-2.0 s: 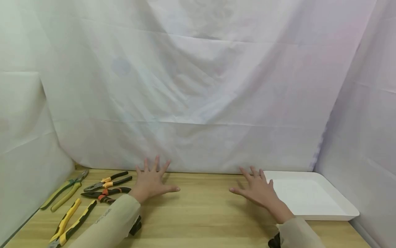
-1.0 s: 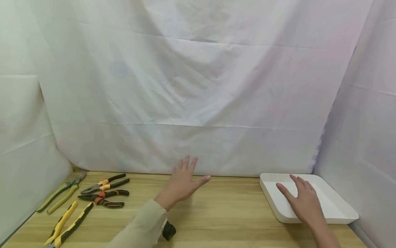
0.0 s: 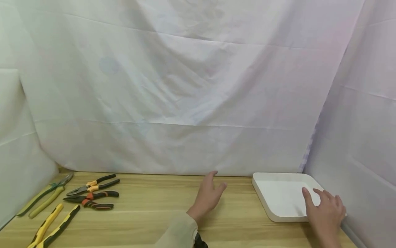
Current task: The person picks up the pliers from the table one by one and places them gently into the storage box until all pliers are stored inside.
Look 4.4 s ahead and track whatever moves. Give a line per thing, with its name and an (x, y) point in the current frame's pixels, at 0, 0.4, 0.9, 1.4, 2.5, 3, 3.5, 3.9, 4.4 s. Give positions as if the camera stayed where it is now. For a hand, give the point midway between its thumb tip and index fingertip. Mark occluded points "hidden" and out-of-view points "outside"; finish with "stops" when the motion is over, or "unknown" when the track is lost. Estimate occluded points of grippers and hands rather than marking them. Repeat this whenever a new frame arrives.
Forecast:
white plastic storage tray: (296, 197) (296, 197) (295, 196) (293, 198) (280, 198) (280, 198) (278, 199) (275, 198) (265, 198)
left hand: (222, 177) (226, 184) (242, 191) (258, 199) (258, 200) (252, 200) (251, 199) (253, 200) (242, 200)
right hand: (314, 192) (321, 197) (329, 205) (336, 211) (324, 212) (330, 209) (328, 205) (321, 204) (305, 199)

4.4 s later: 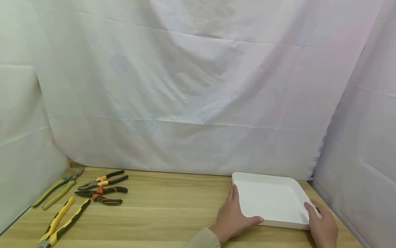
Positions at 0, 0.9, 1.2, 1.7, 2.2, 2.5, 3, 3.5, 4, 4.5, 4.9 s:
white plastic storage tray: (273, 200) (256, 199) (248, 199) (233, 196) (214, 194) (200, 192) (194, 190) (187, 189) stops
left hand: (249, 201) (230, 200) (222, 200) (205, 197) (183, 197) (170, 194) (165, 193) (160, 192) (158, 192) (159, 192) (153, 185)
right hand: (315, 203) (292, 201) (285, 200) (267, 199) (246, 200) (232, 200) (223, 198) (215, 197) stops

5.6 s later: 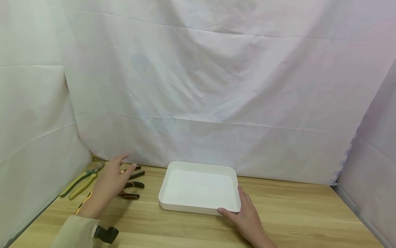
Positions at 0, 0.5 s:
left hand: (132, 160) (117, 158)

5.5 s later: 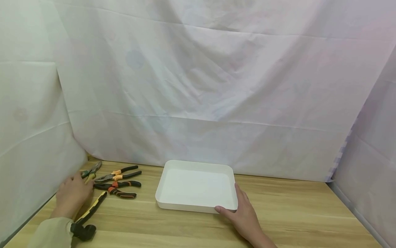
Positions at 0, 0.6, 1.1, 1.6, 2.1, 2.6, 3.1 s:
yellow and green handled pliers: (85, 177) (85, 177) (85, 177) (84, 176) (82, 169) (88, 159) hidden
left hand: (82, 177) (80, 175) (81, 175) (80, 175) (78, 169) (89, 163) unknown

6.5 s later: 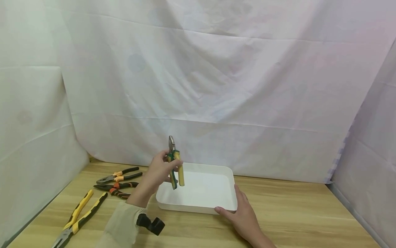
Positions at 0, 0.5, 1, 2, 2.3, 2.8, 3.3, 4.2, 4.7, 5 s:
yellow and green handled pliers: (176, 163) (179, 164) (179, 166) (182, 169) (181, 169) (181, 171) (180, 173) (179, 177) stops
left hand: (179, 157) (183, 161) (183, 162) (186, 165) (185, 165) (184, 167) (182, 170) (182, 173) stops

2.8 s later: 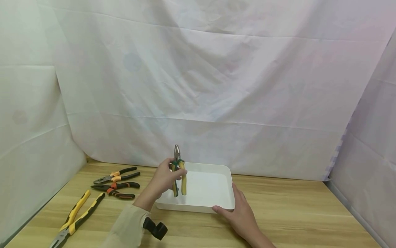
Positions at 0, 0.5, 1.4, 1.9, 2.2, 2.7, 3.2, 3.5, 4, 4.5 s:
yellow and green handled pliers: (179, 171) (177, 173) (177, 177) (177, 178) (177, 179) (177, 180) (178, 183) (178, 184) stops
left hand: (182, 167) (180, 169) (180, 173) (179, 175) (180, 176) (180, 178) (181, 183) (181, 184) (180, 189) (180, 189)

